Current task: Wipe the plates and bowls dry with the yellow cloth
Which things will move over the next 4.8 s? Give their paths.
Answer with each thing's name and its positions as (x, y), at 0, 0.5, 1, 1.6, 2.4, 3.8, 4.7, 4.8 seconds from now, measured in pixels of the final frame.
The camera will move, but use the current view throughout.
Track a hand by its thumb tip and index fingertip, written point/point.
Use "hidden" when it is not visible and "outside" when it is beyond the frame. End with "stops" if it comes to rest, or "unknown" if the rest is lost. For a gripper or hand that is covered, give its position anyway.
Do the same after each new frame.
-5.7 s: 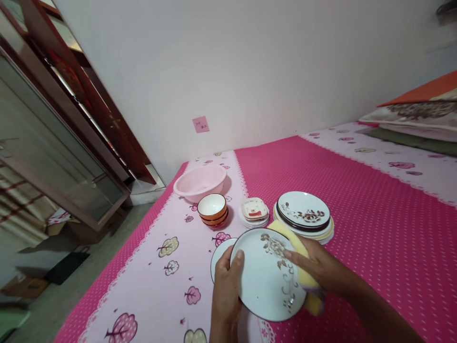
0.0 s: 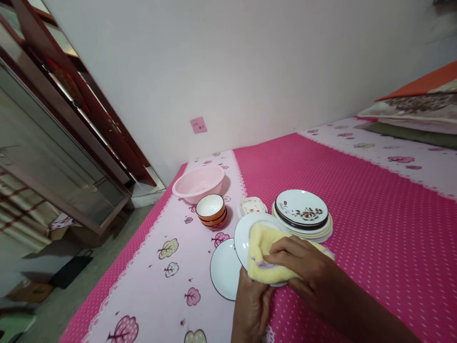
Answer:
white floral plate with dark rim: (261, 246) (277, 253) (269, 240) (281, 257) (267, 237) (284, 262) (258, 242) (265, 241)
yellow cloth: (275, 255) (291, 230) (272, 258) (293, 224) (264, 259) (278, 230) (258, 262) (259, 259)
left hand: (274, 270)/(263, 243) (282, 275)/(267, 240) (282, 281)/(273, 255) (287, 288)/(272, 246) (278, 283)/(265, 252) (304, 300)/(284, 250) (274, 276)/(270, 268) (282, 283)/(279, 270)
right hand: (290, 271)/(262, 265) (305, 243)/(283, 237) (277, 274)/(256, 272) (309, 239)/(287, 226) (266, 278)/(249, 274) (287, 247)/(269, 227) (270, 279)/(253, 279) (269, 277)/(250, 273)

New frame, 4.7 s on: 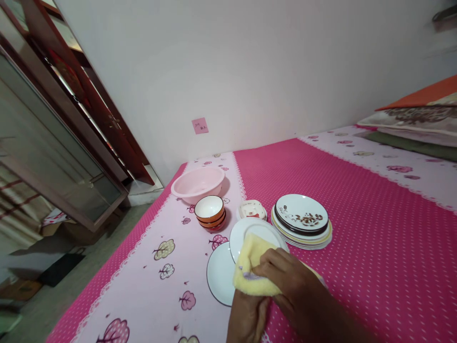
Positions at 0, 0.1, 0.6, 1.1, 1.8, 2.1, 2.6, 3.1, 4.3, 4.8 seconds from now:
white floral plate with dark rim: (258, 246) (265, 246) (290, 265) (272, 259) (253, 252) (250, 252) (270, 264) (265, 268) (271, 267) (246, 262)
yellow cloth: (258, 267) (259, 264) (304, 235) (314, 259) (255, 267) (245, 281) (248, 273) (275, 248) (253, 269) (290, 262)
left hand: (274, 282)/(270, 274) (282, 290)/(280, 276) (302, 309)/(288, 261) (266, 295)/(256, 247) (234, 255)/(247, 248) (230, 250)/(243, 250) (239, 255)/(249, 257) (231, 255)/(251, 244) (239, 254)/(253, 251) (212, 252)/(234, 242)
right hand: (269, 285)/(252, 284) (268, 284)/(249, 279) (305, 232)/(297, 216) (293, 237)/(278, 229) (261, 274)/(253, 272) (263, 306)/(243, 287) (260, 281)/(249, 288) (289, 261)/(276, 261) (267, 285)/(247, 286) (303, 273)/(294, 278)

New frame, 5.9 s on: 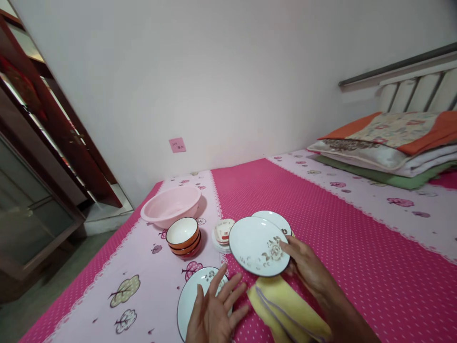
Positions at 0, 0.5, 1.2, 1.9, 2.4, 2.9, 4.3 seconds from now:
white floral plate with dark rim: (259, 246) (273, 230) (274, 229) (271, 225) stops
left hand: (208, 283)/(225, 267) (216, 284)/(230, 271) (217, 286)/(232, 273) (227, 290)/(247, 284) (264, 333)/outside outside outside
right hand: (275, 241)/(274, 244) (283, 236)/(287, 237) (282, 237)/(291, 229) (285, 240)/(291, 229) (295, 238)/(302, 227) (276, 342)/(267, 303) (271, 327)/(271, 304)

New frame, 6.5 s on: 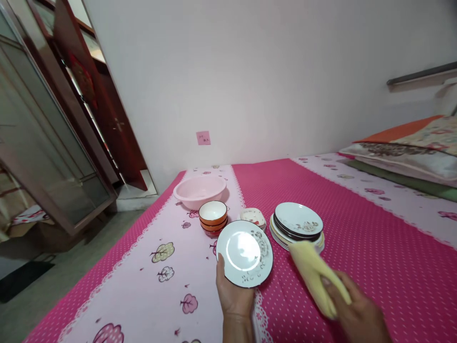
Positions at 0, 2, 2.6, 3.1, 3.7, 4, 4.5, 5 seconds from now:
white floral plate with dark rim: (244, 253) (256, 259) (249, 259) (257, 257) (248, 258) (262, 271) (269, 282) (243, 253)
yellow cloth: (318, 276) (245, 259) (270, 254) (244, 254) (273, 264) (317, 234) (287, 237) (279, 272)
left hand: (221, 252)/(230, 240) (225, 250)/(243, 248) (226, 250)/(239, 239) (227, 255)/(238, 253) (231, 252)/(239, 243) (243, 254)/(252, 252) (246, 254)/(253, 251) (224, 248)/(221, 249)
right hand: (325, 277)/(319, 273) (240, 270)/(230, 262) (272, 263)/(260, 260) (240, 264)/(229, 257) (278, 261)/(264, 252) (322, 227)/(320, 219) (280, 244)/(273, 235) (262, 249)/(253, 245)

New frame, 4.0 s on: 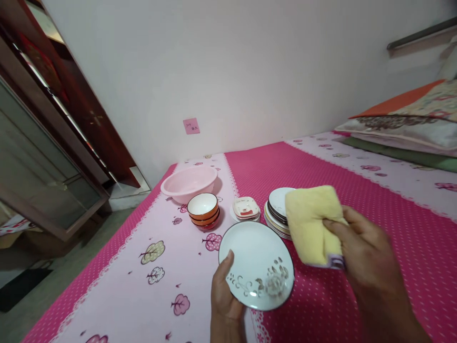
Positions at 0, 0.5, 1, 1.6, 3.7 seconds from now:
white floral plate with dark rim: (256, 265) (264, 276) (235, 249) (236, 258) (249, 279)
yellow cloth: (314, 226) (280, 231) (272, 270) (274, 274) hidden
left hand: (234, 250)/(244, 247) (237, 250)/(246, 245) (213, 247)/(212, 246) (210, 248)/(204, 242) (220, 247)/(223, 244)
right hand: (319, 217)/(316, 206) (273, 238)/(266, 227) (253, 245)/(245, 239) (255, 252)/(246, 245) unknown

